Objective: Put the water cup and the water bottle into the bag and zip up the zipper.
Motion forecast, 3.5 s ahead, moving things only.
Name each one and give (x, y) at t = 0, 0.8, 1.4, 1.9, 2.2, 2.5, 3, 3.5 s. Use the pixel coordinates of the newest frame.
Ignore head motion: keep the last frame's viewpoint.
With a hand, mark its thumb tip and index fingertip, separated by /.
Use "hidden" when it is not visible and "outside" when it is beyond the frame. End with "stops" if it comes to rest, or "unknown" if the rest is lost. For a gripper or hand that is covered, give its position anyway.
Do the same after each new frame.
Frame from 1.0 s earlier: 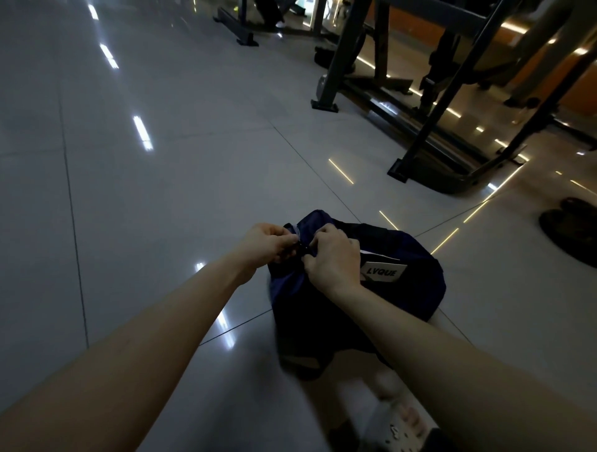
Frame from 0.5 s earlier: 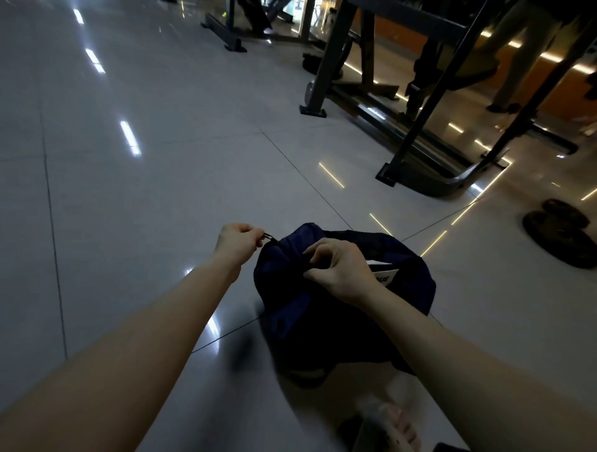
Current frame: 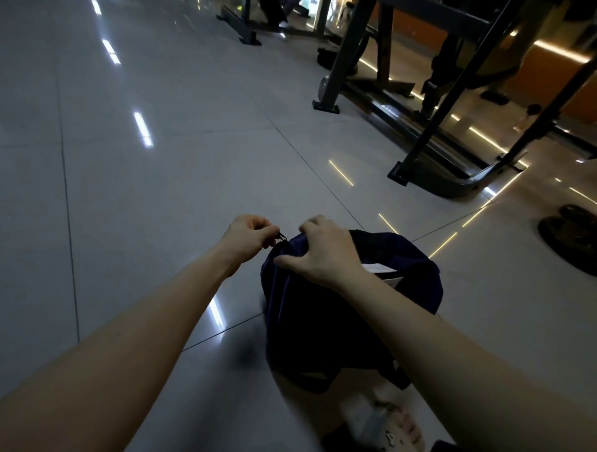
navy blue duffel bag: (347, 303) (348, 298) (322, 286) (295, 288) (294, 291) (293, 290) (300, 254) (301, 218)
left hand: (276, 228)/(276, 238) (253, 257)/(253, 264) (230, 231)/(228, 240) (253, 267)/(243, 240) (232, 261)/(230, 261) (225, 238)/(218, 241) (220, 176)/(211, 181) (235, 159)/(230, 165)
right hand: (275, 257)/(300, 235) (304, 244)/(312, 251) (256, 223)/(262, 225) (324, 249)/(322, 242) (369, 272)/(365, 269) (366, 265)/(361, 246) (386, 200)/(381, 199) (371, 207)/(369, 206)

